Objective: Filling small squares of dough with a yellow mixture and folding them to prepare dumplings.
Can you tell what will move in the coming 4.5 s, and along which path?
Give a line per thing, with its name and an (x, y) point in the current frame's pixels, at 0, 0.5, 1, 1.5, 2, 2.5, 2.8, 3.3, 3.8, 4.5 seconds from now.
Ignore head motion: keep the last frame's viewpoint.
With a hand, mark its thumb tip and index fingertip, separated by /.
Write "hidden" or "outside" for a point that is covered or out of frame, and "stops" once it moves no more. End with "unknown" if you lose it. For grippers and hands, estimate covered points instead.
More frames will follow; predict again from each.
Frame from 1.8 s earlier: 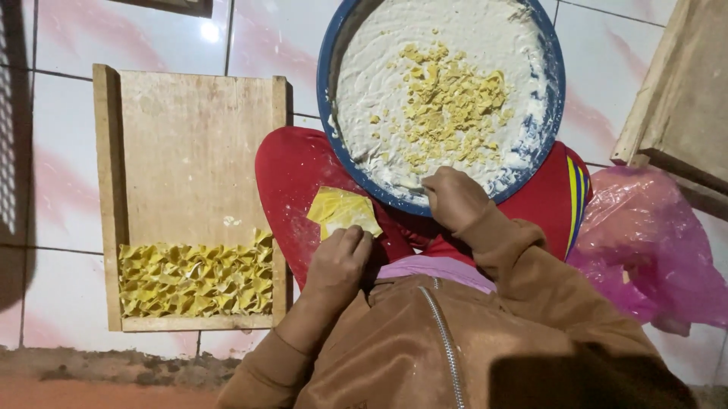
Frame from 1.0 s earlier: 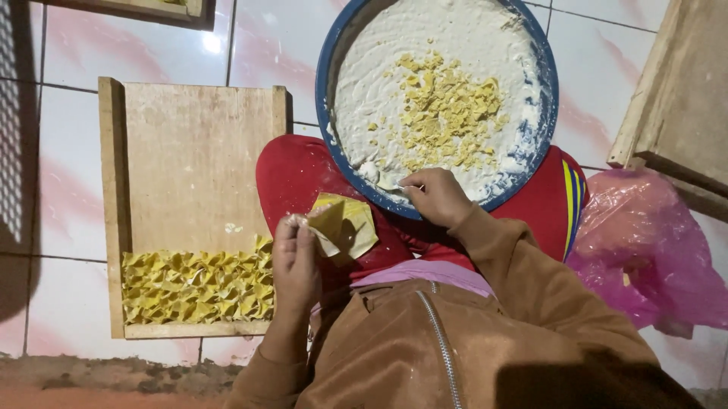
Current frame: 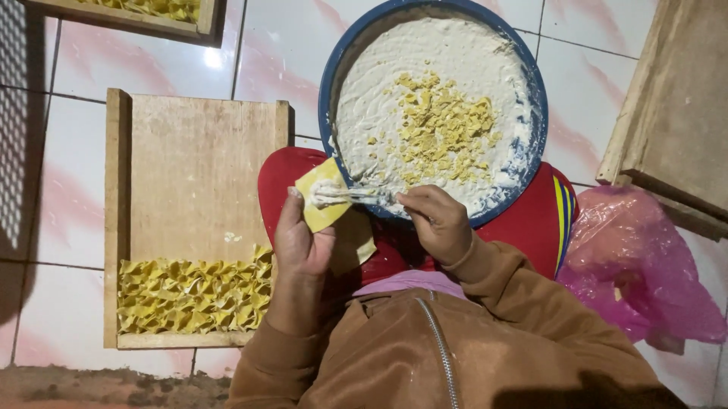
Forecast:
metal fork: (366, 197) (380, 218) (391, 220) (381, 234) (397, 205) (391, 199) (382, 204) (415, 183) (403, 169) (396, 182)
yellow dumpling wrapper: (323, 194) (364, 214) (361, 225) (365, 227) (371, 220) (375, 212) (376, 211) (257, 228) (246, 252) (249, 253)
left hand: (295, 188)/(311, 175) (340, 195)/(364, 194) (344, 208)/(362, 198) (365, 220)/(363, 208) (364, 224)/(365, 216) (370, 220)/(366, 205) (371, 228)/(368, 208) (266, 232)/(258, 230) (252, 254)/(242, 261) (361, 252)/(363, 247)
right hand: (407, 203)/(395, 195) (384, 207)/(380, 208) (387, 208)/(380, 207) (383, 218)/(373, 221) (391, 212)/(389, 211) (373, 229)/(385, 214) (389, 209)/(380, 209) (405, 195)/(404, 196) (419, 185)/(412, 174) (411, 191)/(404, 184)

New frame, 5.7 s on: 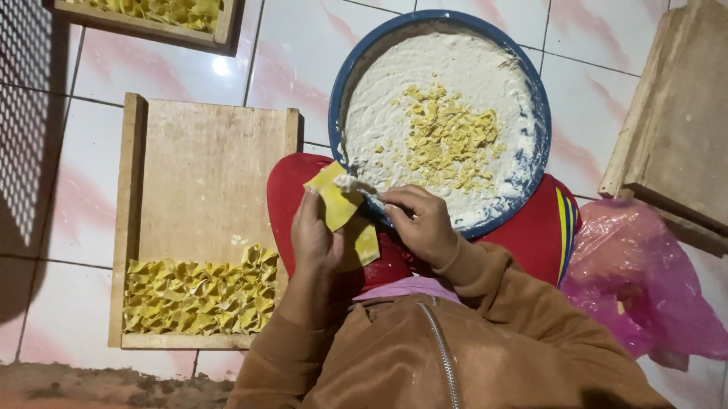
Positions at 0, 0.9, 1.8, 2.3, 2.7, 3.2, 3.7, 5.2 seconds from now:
metal fork: (370, 193) (381, 221) (392, 228) (401, 207) (403, 197) (387, 207) (418, 189) (406, 195)
yellow dumpling wrapper: (336, 194) (357, 211) (371, 222) (373, 221) (376, 217) (383, 215) (309, 227) (236, 259)
left hand: (317, 186)/(327, 184) (323, 188)/(356, 187) (370, 220)/(372, 205) (366, 223)/(367, 215) (374, 224)/(367, 209) (376, 229)/(374, 209) (320, 234)/(306, 227) (365, 258)/(366, 255)
right hand: (387, 205)/(377, 195) (380, 214)/(378, 209) (383, 215)/(376, 216) (400, 213)/(394, 204) (395, 210)/(393, 218) (390, 215)/(381, 211) (412, 203)/(409, 202) (423, 207)/(420, 205)

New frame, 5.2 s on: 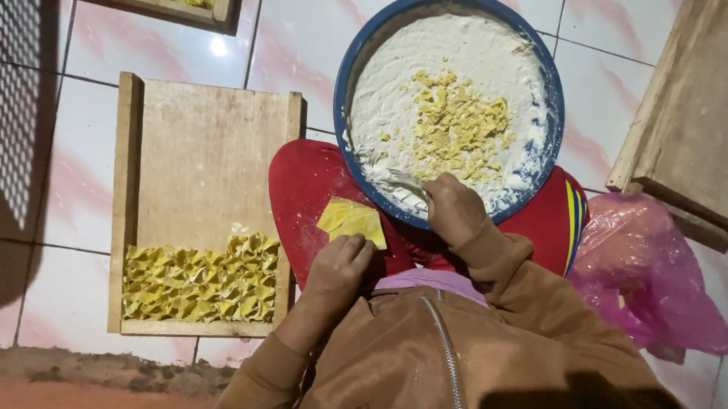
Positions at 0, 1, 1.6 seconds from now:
metal fork: (412, 184) (383, 192) (374, 192)
yellow dumpling wrapper: (351, 223) (359, 189) (339, 186)
left hand: (369, 249)/(370, 245) (341, 181)/(353, 171) (310, 196)/(316, 186)
right hand: (429, 197)/(425, 195) (400, 198)/(393, 191) (407, 201)/(398, 195)

